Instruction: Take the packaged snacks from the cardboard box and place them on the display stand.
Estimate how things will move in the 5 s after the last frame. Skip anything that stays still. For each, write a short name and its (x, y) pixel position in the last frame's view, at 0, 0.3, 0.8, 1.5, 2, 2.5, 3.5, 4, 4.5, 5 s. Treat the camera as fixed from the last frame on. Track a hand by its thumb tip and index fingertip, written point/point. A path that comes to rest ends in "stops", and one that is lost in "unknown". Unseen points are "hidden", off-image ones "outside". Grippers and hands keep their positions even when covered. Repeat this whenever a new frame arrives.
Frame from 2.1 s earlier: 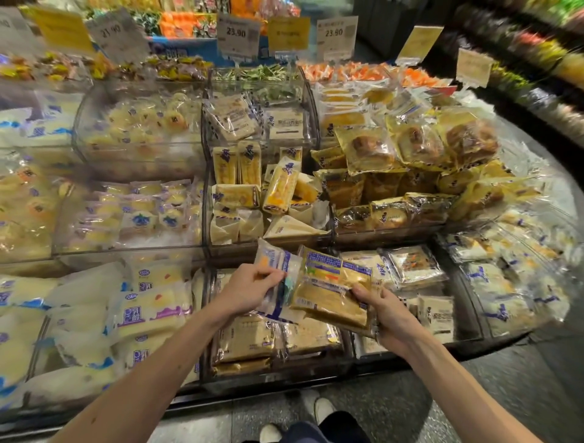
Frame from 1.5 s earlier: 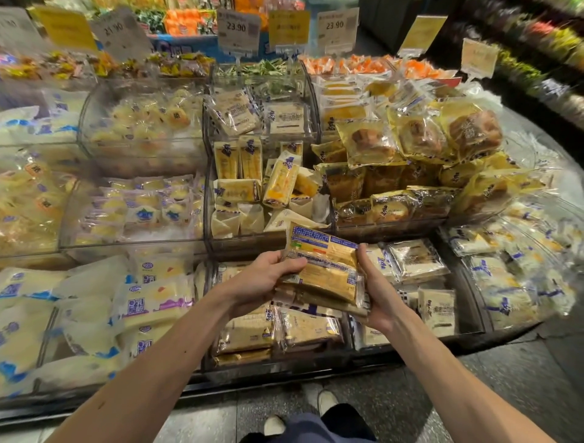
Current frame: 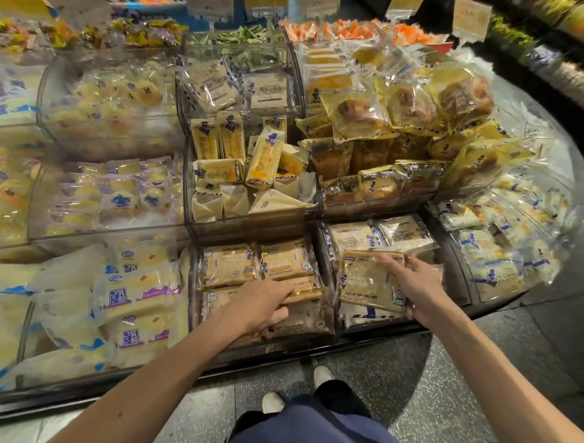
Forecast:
white and blue snack packet: hidden hidden hidden hidden (330, 247) (334, 269) (377, 277) (375, 236) (362, 235) (382, 237)
gold snack packet: (294, 290) (296, 292) (301, 294) (296, 304) (296, 304) (296, 304) hidden hidden hidden hidden
gold snack packet: (370, 279) (366, 286) (371, 283) (359, 286) (318, 277) (259, 264) (233, 262) stops
left hand: (289, 305)/(289, 297) (286, 307)/(283, 298) (297, 311)/(297, 299) (298, 307)/(292, 312) (300, 277)/(288, 272) (244, 241)/(246, 226) (372, 318)/(381, 274) (359, 236)/(339, 205) (345, 230)/(336, 228) (388, 210)/(379, 214)
right hand: (378, 254)/(375, 258) (372, 256)/(369, 259) (376, 252)/(373, 253) (368, 262)/(360, 264) (329, 269)/(340, 259) (353, 268)/(351, 257) (378, 269)/(367, 272) (399, 250)/(401, 241) (378, 245)/(377, 234) (423, 232)/(428, 230)

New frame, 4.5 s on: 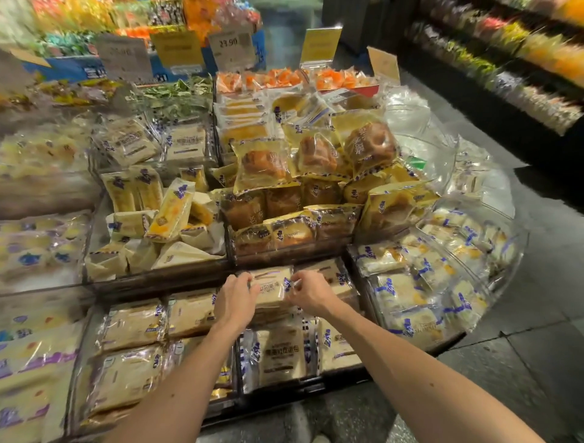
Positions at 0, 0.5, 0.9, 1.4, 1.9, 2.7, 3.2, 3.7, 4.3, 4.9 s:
left hand: (255, 281)/(250, 278) (281, 263)/(272, 268) outside outside outside outside outside outside unknown
right hand: (285, 297)/(290, 283) (316, 287)/(325, 283) outside outside outside outside outside outside unknown

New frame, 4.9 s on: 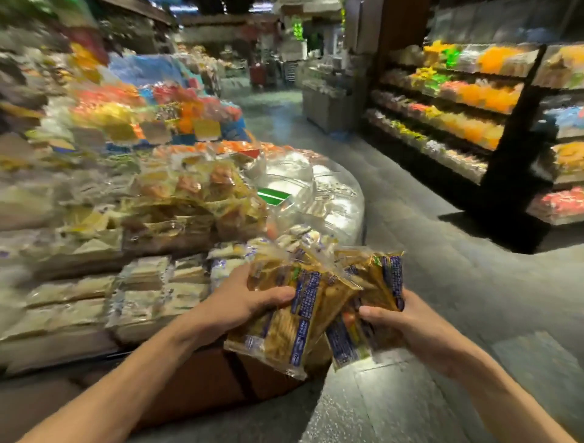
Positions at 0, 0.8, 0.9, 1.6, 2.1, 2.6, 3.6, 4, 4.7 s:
gold snack packet: (287, 315) (86, 306) (86, 298) (12, 291) (22, 283) (44, 296) (7, 280) stops
gold snack packet: hidden hidden hidden (70, 262) (63, 270) (58, 277) (65, 258) (83, 282) hidden
gold snack packet: hidden hidden hidden hidden hidden hidden (67, 249) (70, 257) (23, 258)
gold snack packet: (370, 297) (118, 272) (118, 266) (98, 250) (90, 255) (84, 260) (117, 251) (117, 256) (75, 258)
left hand: (302, 292)/(291, 273) (81, 283)/(80, 294) (77, 279)/(76, 291) (10, 279)/(7, 280) (26, 281)/(38, 274) (41, 313)/(51, 290) (61, 270)/(67, 259) (81, 297)/(85, 289) (48, 271)/(52, 266)
right hand: (358, 321)/(356, 292) (102, 281)/(114, 283) (103, 275)/(114, 280) (81, 254)/(102, 260) (75, 263)/(95, 265) (63, 269)/(92, 271) (95, 258)/(119, 264) (97, 267)/(120, 269) (60, 262)/(79, 267)

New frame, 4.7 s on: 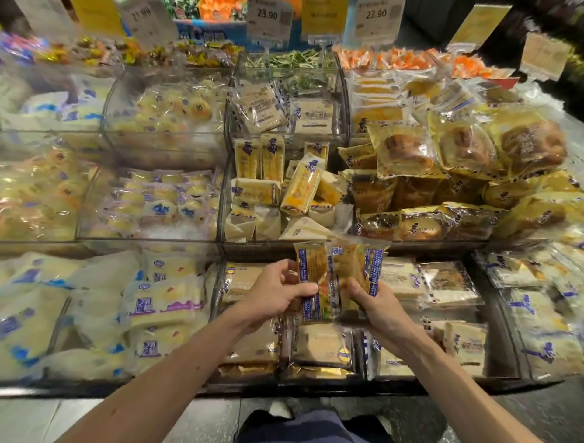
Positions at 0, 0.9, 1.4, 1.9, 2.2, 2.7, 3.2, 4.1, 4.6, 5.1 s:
gold snack packet: (317, 280) (250, 339) stops
gold snack packet: hidden (339, 281) (325, 290) (319, 276) (321, 339) (326, 343) (313, 341) stops
gold snack packet: (362, 274) (368, 282) (353, 289) (387, 280) (406, 280) (378, 291) (274, 297) (262, 242) (250, 284) (249, 275)
left hand: (316, 287)/(311, 273) (244, 372)/(254, 360) (295, 334)/(286, 309) (312, 274)/(306, 262) (325, 347)/(328, 342) (337, 336)/(332, 337) (269, 289)/(262, 286) (227, 230)/(220, 234) (235, 281)/(235, 266) (239, 268)/(227, 252)
right hand: (345, 281)/(342, 276) (351, 292)/(346, 289) (333, 302)/(338, 296) (392, 282)/(383, 280) (411, 285)/(402, 281) (383, 298)/(376, 291) (285, 326)/(281, 292) (262, 260)/(266, 250) (268, 287)/(279, 280) (263, 286)/(275, 276)

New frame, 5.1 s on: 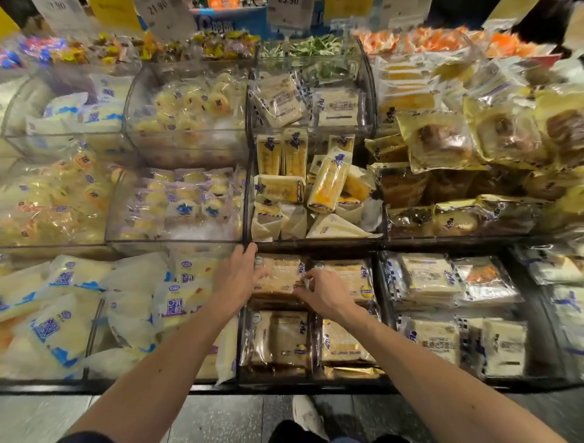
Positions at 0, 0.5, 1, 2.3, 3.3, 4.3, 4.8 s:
left hand: (268, 268)/(254, 252) outside unknown
right hand: (293, 286)/(303, 275) outside unknown

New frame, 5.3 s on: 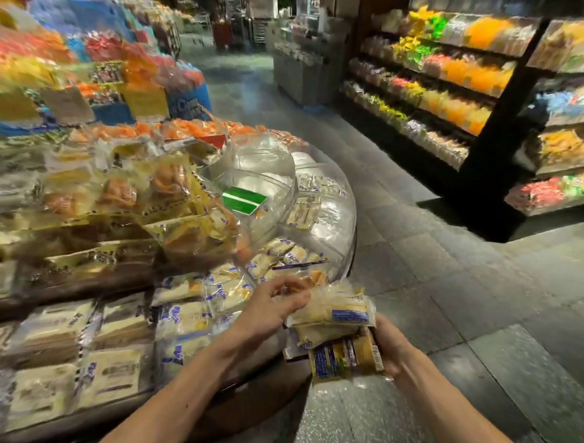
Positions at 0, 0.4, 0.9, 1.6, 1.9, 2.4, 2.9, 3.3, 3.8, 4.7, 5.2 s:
small white snack packet: (333, 309) (327, 261) (360, 210) (342, 178) (322, 181) (301, 176) (297, 187) (303, 181) (311, 173) stops
pale yellow cake packet: (324, 332) (317, 277) (369, 214) (355, 177) (344, 172) (341, 153) (337, 150) (325, 152) (328, 190) (293, 267) (290, 255)
gold and orange snack packets: (345, 356) (329, 294) (375, 226) (369, 185) (361, 176) (356, 154) (351, 151) (337, 158) (344, 187) (341, 181) (341, 190)
left hand: (309, 295)/(310, 290) (304, 248)/(300, 239) (351, 201)/(355, 204) (361, 168)/(347, 164) (333, 162)/(328, 162) (306, 160)/(303, 163) (307, 169)/(299, 172) (341, 146)/(311, 149) (340, 195)/(317, 193) (291, 274)/(283, 263) (301, 258)/(274, 252)
right hand: (337, 305)/(322, 318) (321, 257)/(312, 272) (367, 204)/(357, 212) (356, 170)/(352, 178) (348, 163)/(343, 172) (344, 142)/(337, 155) (339, 140)/(332, 151) (326, 147)/(314, 159) (341, 169)/(319, 197) (351, 172)/(333, 192) (343, 181)/(331, 200)

